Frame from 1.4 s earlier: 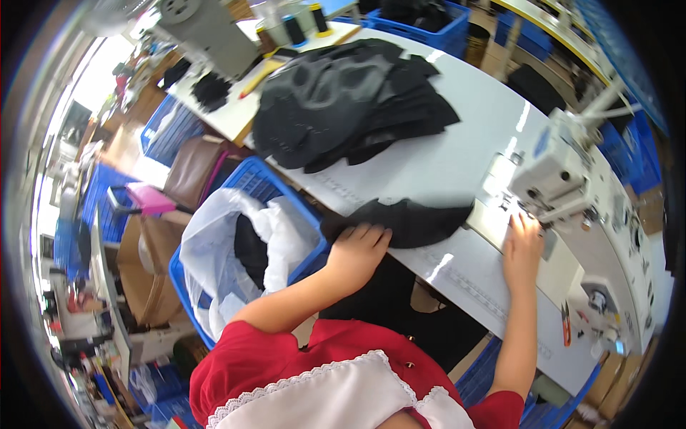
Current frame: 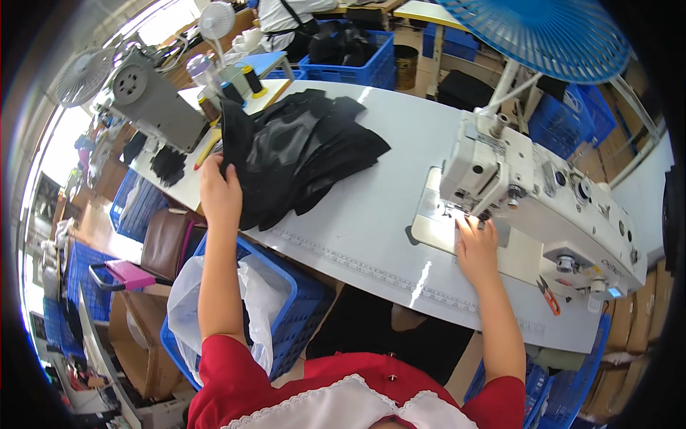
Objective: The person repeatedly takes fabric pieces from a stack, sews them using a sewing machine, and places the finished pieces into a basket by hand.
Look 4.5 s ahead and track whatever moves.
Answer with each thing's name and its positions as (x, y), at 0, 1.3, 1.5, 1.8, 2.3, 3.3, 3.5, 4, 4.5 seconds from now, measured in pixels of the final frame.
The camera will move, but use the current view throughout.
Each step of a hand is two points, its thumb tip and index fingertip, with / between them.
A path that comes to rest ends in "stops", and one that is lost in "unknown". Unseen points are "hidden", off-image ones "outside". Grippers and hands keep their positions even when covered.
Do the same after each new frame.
black fabric shoe upper: (263, 137) (426, 210) (424, 213) (424, 213) (426, 214) (428, 212) (426, 211) (426, 206) (426, 205)
left hand: (234, 164)/(224, 160) (429, 199)/(424, 193) (423, 215)/(411, 207) (425, 217)/(412, 209) (429, 215)/(428, 202) (429, 218)/(428, 207) (430, 216)/(430, 204) (429, 205)/(431, 194) (429, 202)/(431, 194)
right hand: (464, 240)/(461, 222) (462, 239)/(466, 231) (461, 241)/(463, 233) (460, 242)/(461, 236) (459, 241)/(461, 233) (455, 242)/(453, 224) (456, 241)/(458, 234) (456, 239)/(458, 225) (455, 239)/(459, 227)

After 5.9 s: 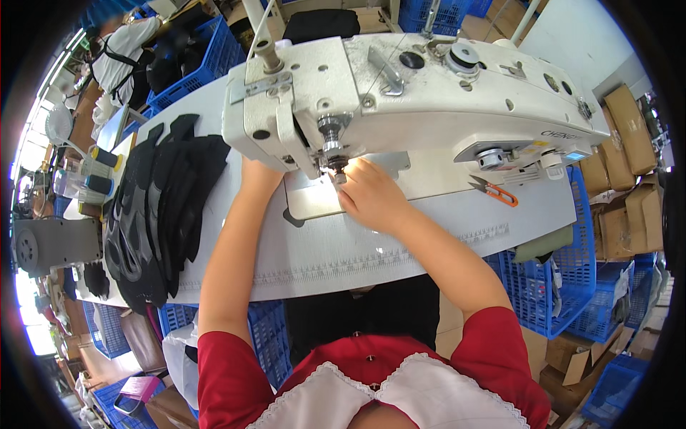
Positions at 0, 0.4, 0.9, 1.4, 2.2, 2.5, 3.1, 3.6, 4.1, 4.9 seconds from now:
black fabric shoe upper: hidden (265, 48) (297, 37) (284, 196) (323, 207) (322, 203) (321, 201) stops
left hand: (286, 148)/(285, 129) (255, 39)/(256, 33) (244, 20)/(250, 11) (256, 187)/(263, 165) (284, 215)/(300, 197) (287, 219)/(297, 206) (303, 224)/(310, 201) (303, 218)/(310, 197) (301, 211)/(309, 192) (305, 212)/(308, 194)
right hand: (342, 192)/(334, 174) (354, 188)/(357, 169) (360, 124)/(367, 103) (393, 166)/(384, 148) (361, 214)/(344, 209) (363, 209)/(345, 205) (348, 207)/(340, 196) (347, 204)/(341, 194) (347, 198)/(344, 195) (349, 198)/(346, 195)

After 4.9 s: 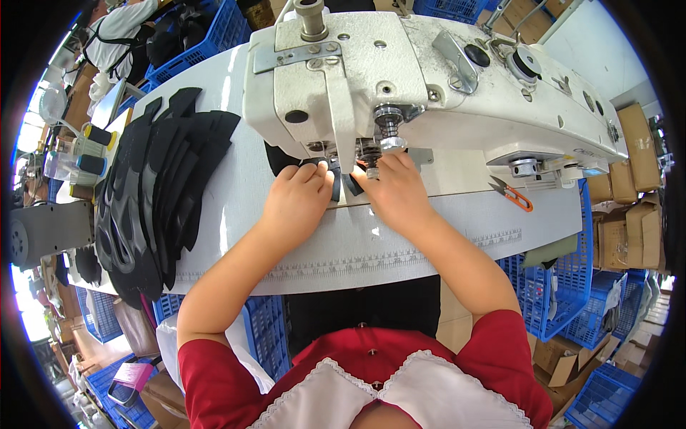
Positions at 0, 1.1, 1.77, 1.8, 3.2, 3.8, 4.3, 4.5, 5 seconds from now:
black fabric shoe upper: (339, 180) (330, 171) hidden hidden hidden hidden (253, 268) (243, 348) (210, 350)
left hand: (321, 196)/(325, 177) (319, 185)/(324, 177) (315, 173)/(316, 168) (313, 172)/(314, 168) (308, 158)/(309, 156) (304, 160)/(306, 156) (264, 277)/(262, 258) (226, 326)/(222, 317) (231, 358)/(232, 356)
right hand: (370, 186)/(367, 182) (369, 185)/(363, 181) (370, 180)/(362, 170) (370, 179)/(361, 169) (370, 176)/(357, 160) (367, 174)/(362, 164) (379, 168)/(365, 151) (378, 166)/(356, 146) (374, 164)/(353, 146)

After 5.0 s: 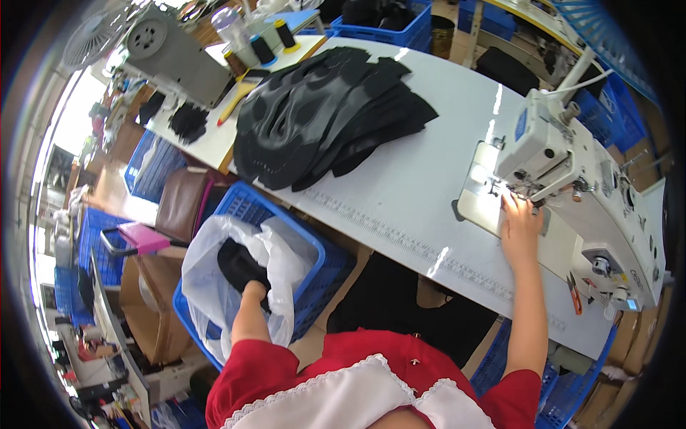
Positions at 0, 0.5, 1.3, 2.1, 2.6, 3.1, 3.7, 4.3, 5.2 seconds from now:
black fabric shoe upper: (300, 107) (306, 108) (420, 40) (450, 135) (459, 194) (463, 193) (464, 194) (463, 194) (470, 187)
left hand: (252, 288)/(254, 288) (248, 150)/(247, 160) (425, 69)/(423, 65) (493, 173)/(497, 154) (472, 196)/(461, 186) (476, 192)/(471, 183) (476, 195)/(480, 181) (477, 197)/(478, 184) (481, 179)/(484, 170)
right hand: (510, 218)/(505, 196) (512, 224)/(507, 203) (501, 214)/(500, 219) (504, 219)/(510, 220) (504, 228)/(506, 225) (506, 227)/(509, 224) (505, 227)/(508, 222) (502, 228)/(505, 225) (499, 222)/(504, 217)

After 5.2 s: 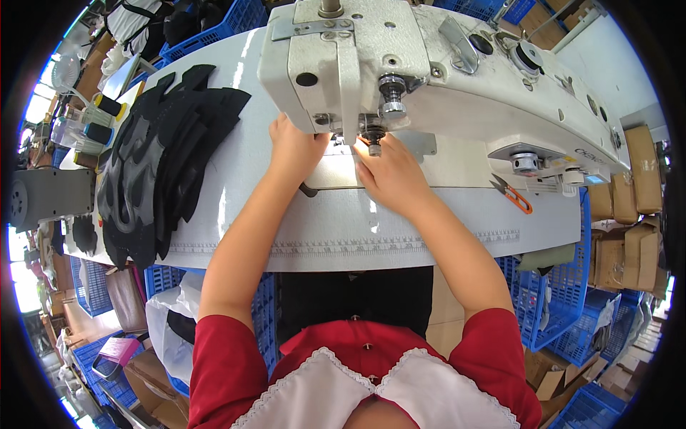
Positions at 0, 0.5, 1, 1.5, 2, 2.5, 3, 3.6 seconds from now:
black fabric shoe upper: (332, 137) (330, 135) hidden hidden hidden outside (309, 147) (338, 173)
left hand: (324, 131)/(322, 119) (324, 126)/(321, 118) (320, 125)/(320, 118) (321, 125)/(320, 118) (273, 37)/(269, 33) outside (283, 156)/(294, 111) (293, 184)/(328, 169)
right hand: (363, 166)/(366, 157) (359, 166)/(353, 144) (361, 167)/(362, 151) (361, 167)/(362, 150) (352, 166)/(363, 150) (398, 99)/(398, 88) (421, 139)/(410, 124) (386, 178)/(366, 168)

